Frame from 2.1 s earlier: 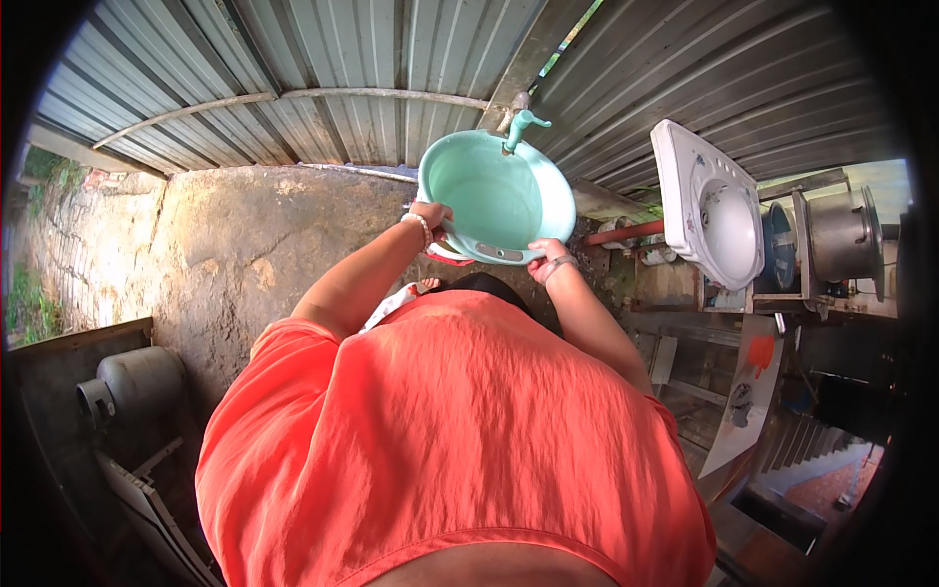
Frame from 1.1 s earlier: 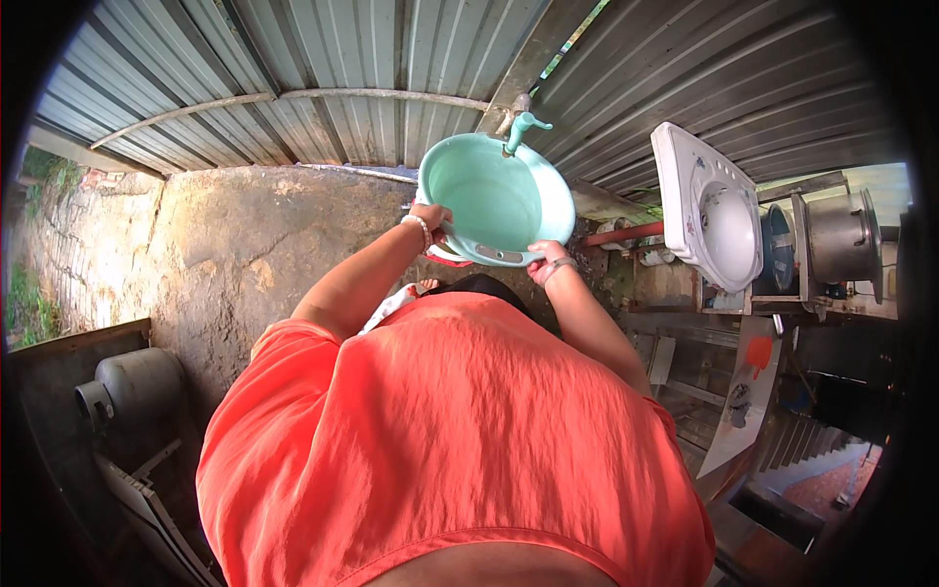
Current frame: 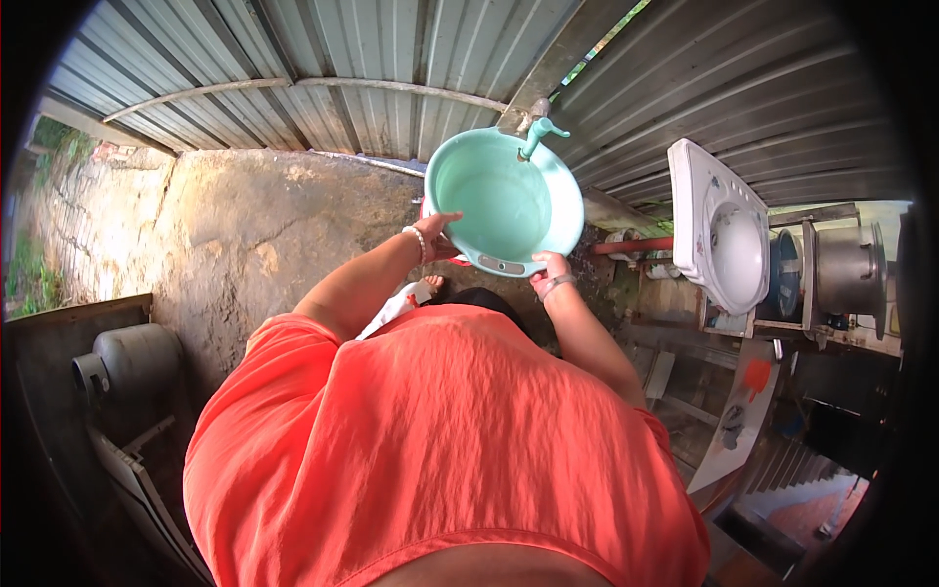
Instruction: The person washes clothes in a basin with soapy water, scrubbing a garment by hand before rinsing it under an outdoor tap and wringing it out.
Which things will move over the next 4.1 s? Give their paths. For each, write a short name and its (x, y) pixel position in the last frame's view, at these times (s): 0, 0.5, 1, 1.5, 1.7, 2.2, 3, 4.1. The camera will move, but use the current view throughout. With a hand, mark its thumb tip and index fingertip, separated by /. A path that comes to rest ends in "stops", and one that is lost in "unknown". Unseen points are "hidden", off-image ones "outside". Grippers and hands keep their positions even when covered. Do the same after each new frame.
left hand: (459, 213)/(457, 230) (464, 227)/(461, 234) (460, 236)/(457, 240) (464, 237)/(459, 240) (463, 237)/(462, 240) (455, 232)/(450, 235) (450, 226)/(446, 226) (424, 209)/(422, 205)
right hand: (536, 255)/(541, 251) (539, 256)/(543, 253) (540, 252)/(545, 252) (546, 251)/(548, 250) (552, 246)/(548, 249) (603, 286)/(599, 279) (578, 243)/(578, 231) (538, 235)/(539, 230)

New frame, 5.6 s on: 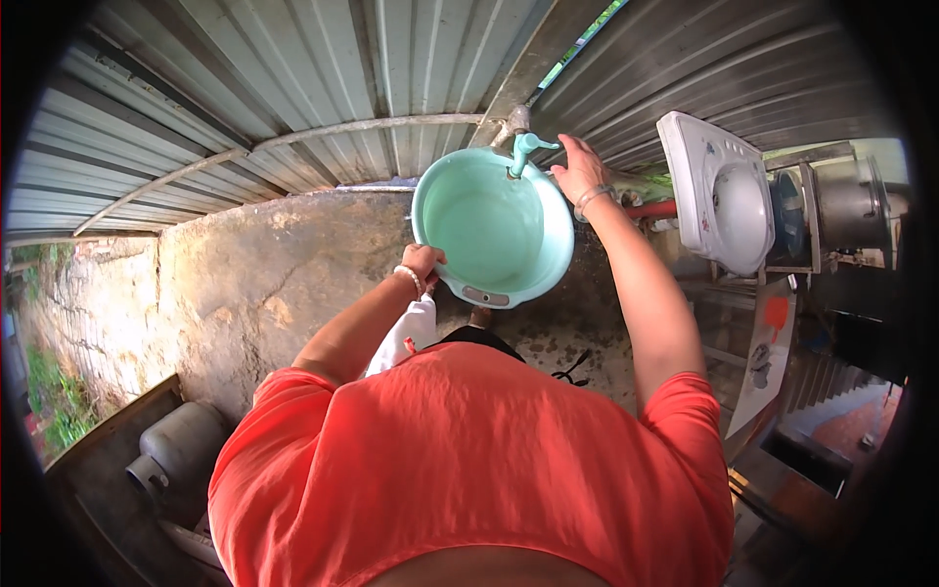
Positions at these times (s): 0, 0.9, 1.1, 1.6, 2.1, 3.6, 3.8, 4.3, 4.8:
mint green plastic basin: (493, 226) (502, 226) (503, 224) (501, 226) (497, 226) (545, 280) (567, 298) (669, 397) (702, 446)
left hand: (442, 257)/(438, 257) (448, 259)/(445, 260) (447, 258)/(444, 261) (445, 258)/(441, 262) (440, 257)/(437, 259) (489, 302)/(487, 296) (520, 315)/(518, 309) (656, 387)/(652, 383) (711, 428)/(709, 426)
right hand: (558, 166)/(563, 136) (536, 156)/(543, 146) (534, 156)/(542, 143) (533, 153)/(541, 143) (538, 149)/(533, 147) (586, 335)/(581, 332) (600, 359)/(596, 352) (662, 452)/(660, 446) (677, 485)/(674, 481)

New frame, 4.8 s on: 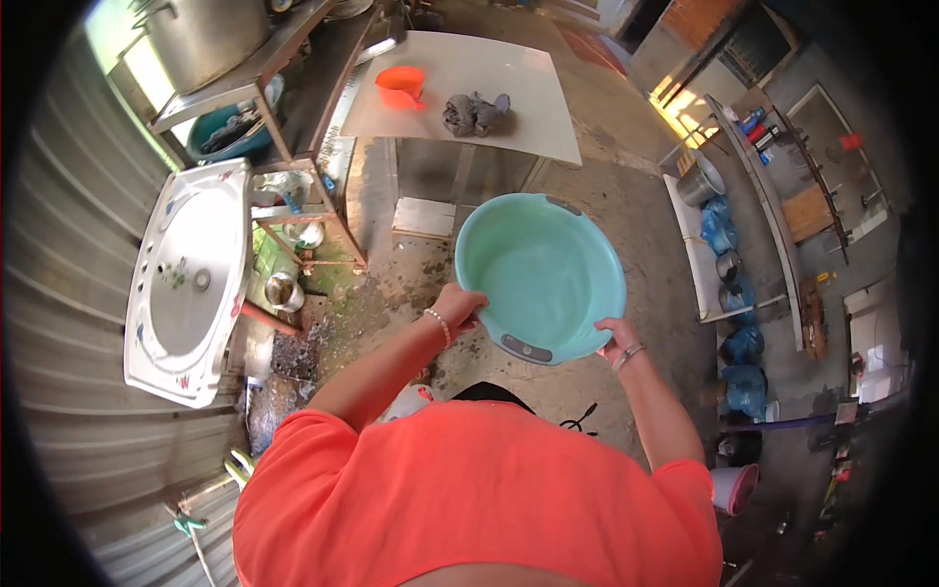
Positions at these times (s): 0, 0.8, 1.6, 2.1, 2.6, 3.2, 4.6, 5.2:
mint green plastic basin: (540, 277) (544, 174) (544, 134) (534, 129) (543, 105) stops
purplish grey cloth: (493, 113) (493, 113) (493, 113) (493, 113) (514, 64) (540, 115) (523, 114) (548, 100)
left hand: (485, 300)/(482, 303) (516, 183)/(513, 184) (520, 136)/(518, 136) (486, 136)/(481, 117) (493, 54)/(492, 56) (533, 105)/(521, 98) (519, 105)/(530, 114) (529, 108)/(538, 108)
right hand: (595, 324)/(593, 316) (590, 198)/(590, 197) (581, 151)/(581, 153) (581, 124)/(583, 125) (564, 81)/(557, 83) (548, 114)/(547, 106) (538, 114)/(528, 104) (542, 104)/(539, 96)

